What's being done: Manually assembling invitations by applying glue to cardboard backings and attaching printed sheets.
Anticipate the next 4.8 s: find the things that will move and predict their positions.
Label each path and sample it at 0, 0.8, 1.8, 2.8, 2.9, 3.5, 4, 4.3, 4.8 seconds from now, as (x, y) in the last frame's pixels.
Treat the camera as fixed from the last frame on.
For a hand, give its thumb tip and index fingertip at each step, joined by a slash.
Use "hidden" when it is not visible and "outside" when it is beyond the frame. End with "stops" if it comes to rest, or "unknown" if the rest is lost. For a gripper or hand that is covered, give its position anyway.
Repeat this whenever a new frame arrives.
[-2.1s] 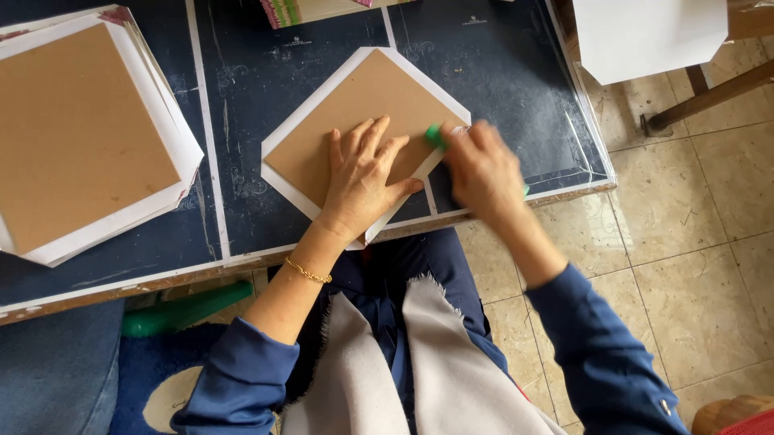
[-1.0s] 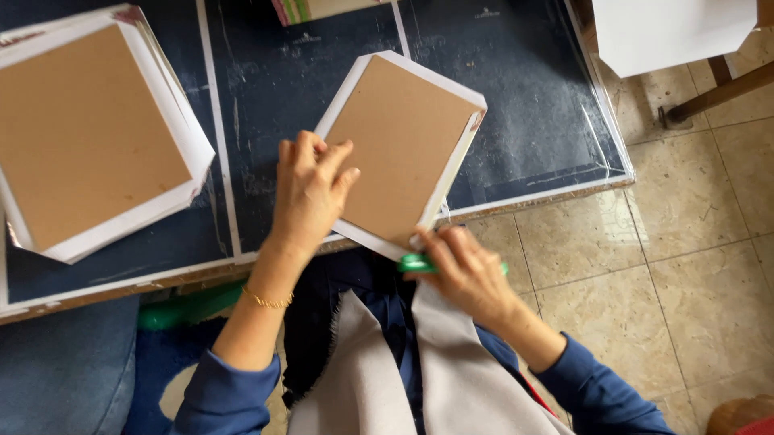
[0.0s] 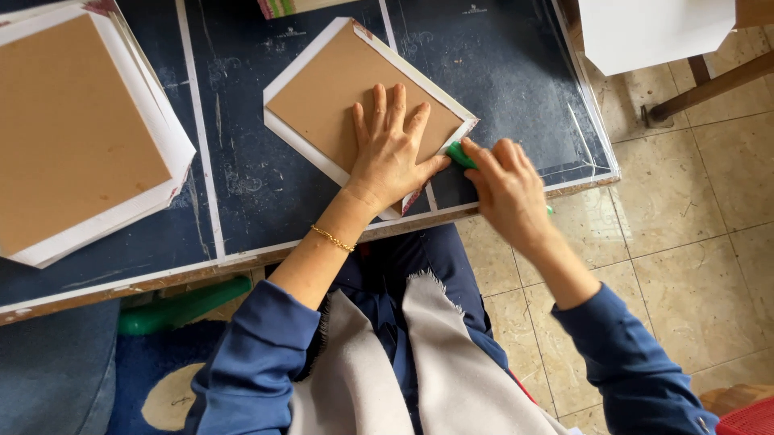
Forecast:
green plastic folding tool: (493, 176) (421, 230) (527, 131) (428, 220) (482, 155) (454, 236) (502, 244) (510, 222) (546, 142)
floral invitation with cardboard backing: (369, 118) (368, 110) (391, 156) (375, 125) (374, 128) (397, 134) (414, 156) (414, 152) (403, 120)
left hand: (449, 160)/(425, 107) (380, 135)/(397, 133) (437, 206)/(435, 144) (390, 203)/(387, 155) (388, 197)/(385, 161) (308, 147)/(329, 137) (372, 237)/(368, 225) (404, 227)/(401, 225) (413, 199)/(422, 166)
right hand: (468, 172)/(464, 147) (398, 223)/(386, 193) (499, 148)/(517, 120) (408, 204)/(401, 178) (463, 153)/(465, 126) (426, 247)/(432, 203) (497, 230)/(483, 210) (498, 207)/(486, 205) (510, 136)/(536, 118)

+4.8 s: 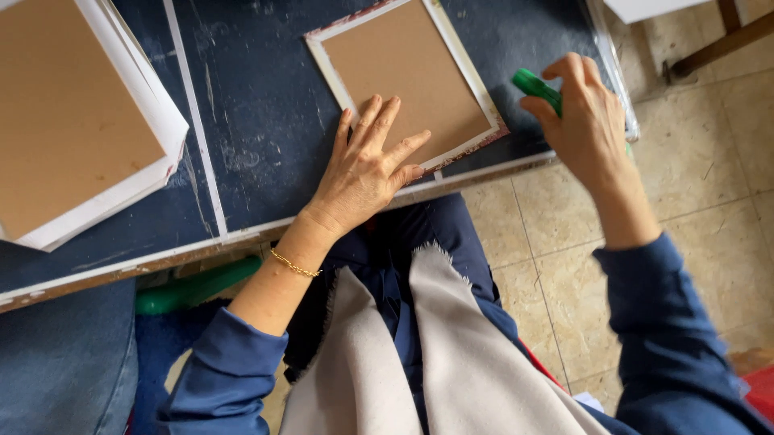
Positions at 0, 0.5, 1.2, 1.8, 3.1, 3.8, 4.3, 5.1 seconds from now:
green plastic folding tool: (562, 103) (524, 142) (433, 198) (549, 126) (494, 164) (544, 72) (550, 82) (548, 106)
floral invitation with cardboard backing: (406, 85) (396, 85) (400, 86) (402, 91) (367, 139) (374, 163) outside outside
floral invitation with cardboard backing: (54, 118) (54, 118) (54, 118) (54, 118) (54, 118) (54, 118) (41, 114) (370, 122)
left hand: (420, 170)/(428, 135) (419, 155)/(425, 129) (386, 140)/(414, 135) (471, 203)/(450, 155) (321, 216)/(287, 136) (361, 136)/(343, 123) (149, 17)/outside (426, 159)/(431, 151)
right hand: (523, 97)/(551, 76) (503, 128)/(502, 99) (414, 189)/(405, 156) (533, 119)/(548, 88) (475, 160)/(466, 139) (512, 62)/(522, 36) (525, 68)/(532, 47) (523, 94)/(530, 63)

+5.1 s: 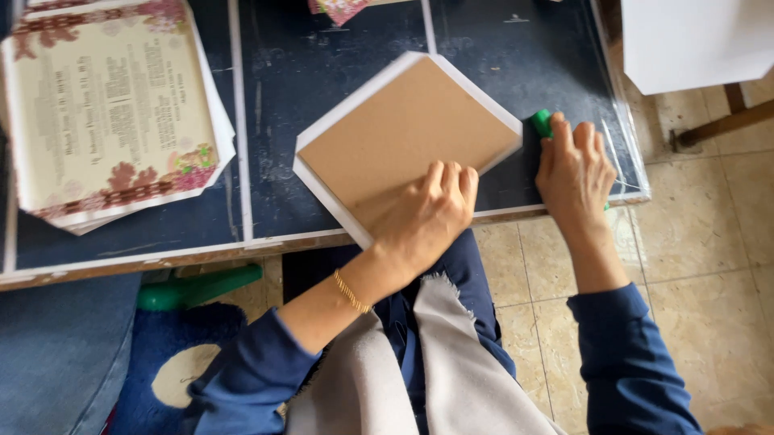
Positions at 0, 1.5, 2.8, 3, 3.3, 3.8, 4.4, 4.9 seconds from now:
green plastic folding tool: (568, 157) (412, 253) (534, 163) (529, 162) (522, 173) (496, 191) (492, 257) (561, 182)
floral invitation with cardboard backing: (405, 151) (396, 136) (398, 118) (392, 119) (395, 117) (390, 118) (408, 152) (420, 173)
left hand: (452, 192)/(458, 184) (363, 140)/(368, 117) (468, 176)/(469, 111) (464, 174)/(466, 115) (440, 202)/(455, 151) (402, 180)/(421, 161) (386, 175)/(348, 143) (454, 239)/(449, 209)
right hand: (545, 143)/(555, 117) (394, 239)/(377, 210) (522, 160)/(516, 140) (504, 148)/(500, 128) (491, 160)/(496, 131) (475, 169)/(481, 145) (467, 241)/(463, 231) (523, 199)/(547, 192)

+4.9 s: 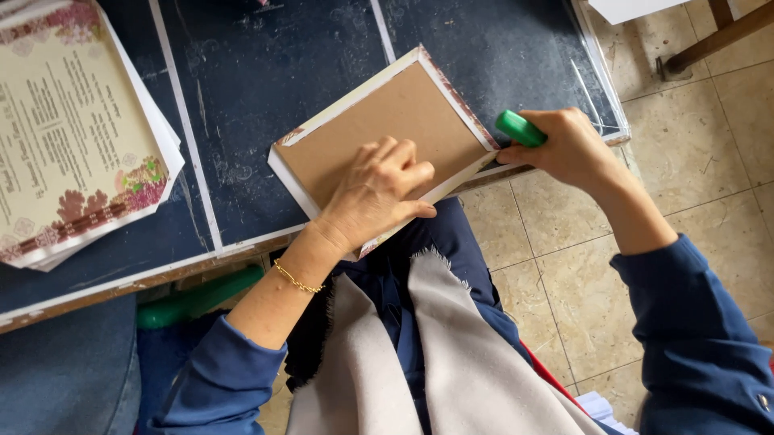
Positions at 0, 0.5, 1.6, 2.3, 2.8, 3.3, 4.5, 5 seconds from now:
green plastic folding tool: (535, 137) (527, 115) (555, 103) (487, 104) (456, 140) (383, 211) (535, 164) (508, 199)
floral invitation with cardboard backing: (385, 151) (378, 133) (357, 110) (345, 97) (341, 100) (347, 102) (398, 121) (392, 132)
left hand: (431, 214)/(420, 184) (427, 191)/(431, 130) (437, 115)/(433, 108) (385, 173)/(384, 119) (367, 191)/(347, 146) (331, 154)/(346, 150) (352, 212)/(356, 169) (426, 211)/(411, 184)
right hand: (498, 161)/(522, 149) (490, 129)/(517, 111) (522, 105)/(539, 83) (457, 83)/(456, 60) (432, 115)/(431, 87) (345, 196)/(341, 169) (487, 177)/(488, 154) (480, 197)/(485, 188)

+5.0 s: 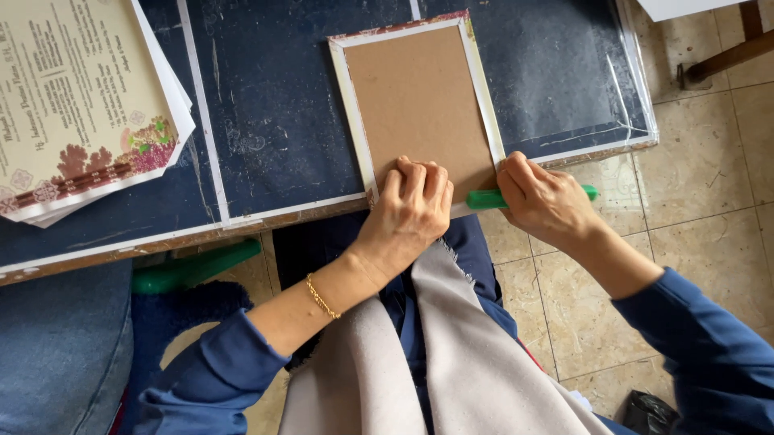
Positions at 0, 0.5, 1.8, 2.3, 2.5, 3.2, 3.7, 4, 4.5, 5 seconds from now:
green plastic folding tool: (530, 196) (533, 159) (595, 150) (538, 150) (518, 179) (463, 170) (414, 271) (456, 255) (447, 209) (415, 143)
floral invitation with cardboard backing: (417, 115) (412, 109) (387, 82) (382, 80) (381, 83) (377, 86) (385, 100) (422, 68) (416, 127) (413, 145)
left hand: (444, 200)/(433, 172) (459, 216)/(437, 154) (425, 170)/(425, 137) (481, 139)/(466, 113) (431, 167)/(439, 122) (357, 156)/(374, 144) (405, 201)/(404, 182) (308, 42)/(320, 27) outside (337, 84)/(338, 56)
right hand: (501, 192)/(507, 182) (488, 187)/(501, 154) (576, 143)/(595, 117) (520, 143)/(530, 114) (485, 154)/(494, 122) (438, 165)/(456, 128) (396, 278)/(398, 263) (442, 263)/(426, 236) (408, 218)/(383, 195) (386, 137)/(361, 130)

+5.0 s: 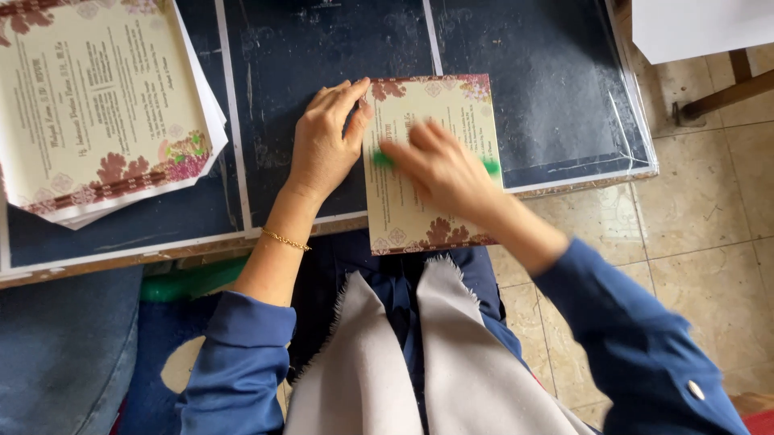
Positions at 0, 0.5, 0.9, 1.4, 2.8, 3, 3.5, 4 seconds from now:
green plastic folding tool: (435, 163) (529, 63) (501, 99) hidden (597, 169) (541, 169) (538, 159) (452, 223)
floral invitation with cardboard backing: (433, 164) (435, 156) (413, 182) hidden hidden hidden hidden hidden
floral invitation with cardboard backing: (97, 97) (97, 97) (97, 97) (100, 90) (411, 107) (417, 115) (413, 108) (413, 118)
left hand: (366, 106)/(368, 80) (389, 148)/(380, 96) (367, 250)/(382, 253) (194, 70)/(169, 59) (474, 170)/(452, 141) (471, 177)/(457, 134) (415, 212)/(414, 155) (387, 165)/(404, 153)
right hand: (408, 156)/(386, 148) (504, 57)/(505, 40) (465, 129)/(486, 109) unknown

